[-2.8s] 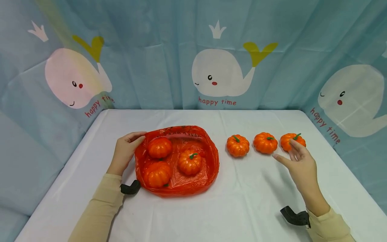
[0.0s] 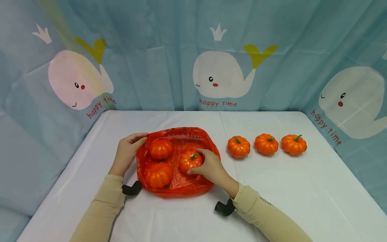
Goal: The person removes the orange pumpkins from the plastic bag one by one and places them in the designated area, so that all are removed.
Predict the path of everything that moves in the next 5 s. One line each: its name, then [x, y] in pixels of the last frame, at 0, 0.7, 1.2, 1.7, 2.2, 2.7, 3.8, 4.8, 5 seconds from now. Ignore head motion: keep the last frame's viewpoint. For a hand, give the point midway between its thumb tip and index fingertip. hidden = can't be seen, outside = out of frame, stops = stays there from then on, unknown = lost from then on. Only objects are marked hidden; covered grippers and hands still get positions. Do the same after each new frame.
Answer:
small orange pumpkin: [190, 163] [199, 158] [225, 161] [243, 169] [246, 175] [248, 177] stops
right hand: [187, 161] [197, 158] [224, 160] [242, 168] [246, 176] [247, 177] [251, 172] [205, 162] [193, 164]

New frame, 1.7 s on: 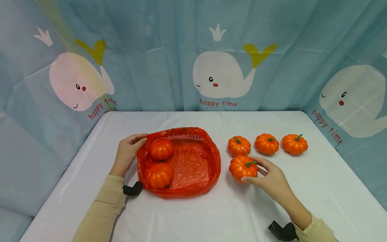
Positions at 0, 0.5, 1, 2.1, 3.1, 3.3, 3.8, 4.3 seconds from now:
small orange pumpkin: [243, 169] [247, 175] stops
right hand: [243, 168] [246, 176] [248, 177] [251, 171] [205, 162] [193, 165] [163, 172] [156, 173]

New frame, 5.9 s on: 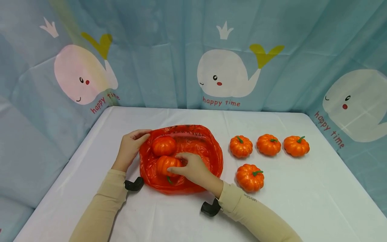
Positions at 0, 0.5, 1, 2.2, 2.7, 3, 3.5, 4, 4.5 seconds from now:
small orange pumpkin: [169, 167] [173, 164] [174, 165] [181, 168] [189, 164] [197, 158] [213, 156] [237, 150] [261, 152]
right hand: [166, 164] [168, 161] [168, 161] [175, 166] [186, 161] [194, 157] [212, 156] [240, 151] [267, 154]

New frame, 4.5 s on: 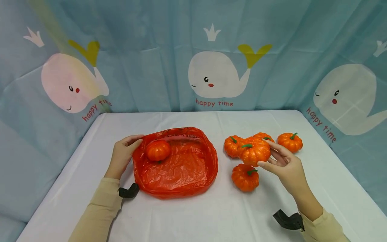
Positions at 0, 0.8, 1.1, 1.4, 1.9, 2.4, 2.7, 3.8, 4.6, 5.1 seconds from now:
small orange pumpkin: [254, 151] [278, 159] [280, 162] [279, 165] [277, 167] [278, 169] stops
right hand: [260, 152] [283, 159] [285, 164] [282, 165] [281, 167] [285, 172] [292, 158] [191, 148] [162, 143] [161, 143]

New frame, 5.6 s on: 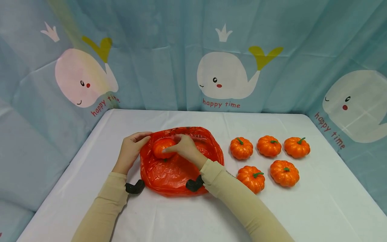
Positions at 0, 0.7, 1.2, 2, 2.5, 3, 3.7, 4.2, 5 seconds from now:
small orange pumpkin: [164, 149] [164, 149] [169, 149] [177, 153] [177, 156] [178, 156] [179, 155] [178, 156] [176, 164]
right hand: [163, 143] [161, 144] [165, 146] [175, 150] [173, 154] [173, 150] [179, 149] [176, 152] [169, 159]

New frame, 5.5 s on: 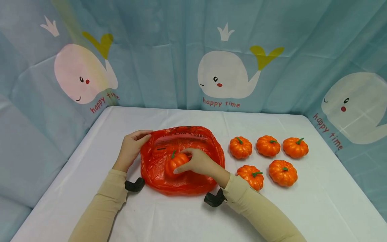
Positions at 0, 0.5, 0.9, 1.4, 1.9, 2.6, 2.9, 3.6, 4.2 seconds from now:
small orange pumpkin: [177, 165] [187, 161] [201, 159] [220, 158] [238, 158] [276, 157] [289, 159] [312, 162] [315, 167]
right hand: [173, 162] [183, 159] [197, 157] [219, 157] [241, 157] [280, 157] [294, 159] [318, 162] [321, 166]

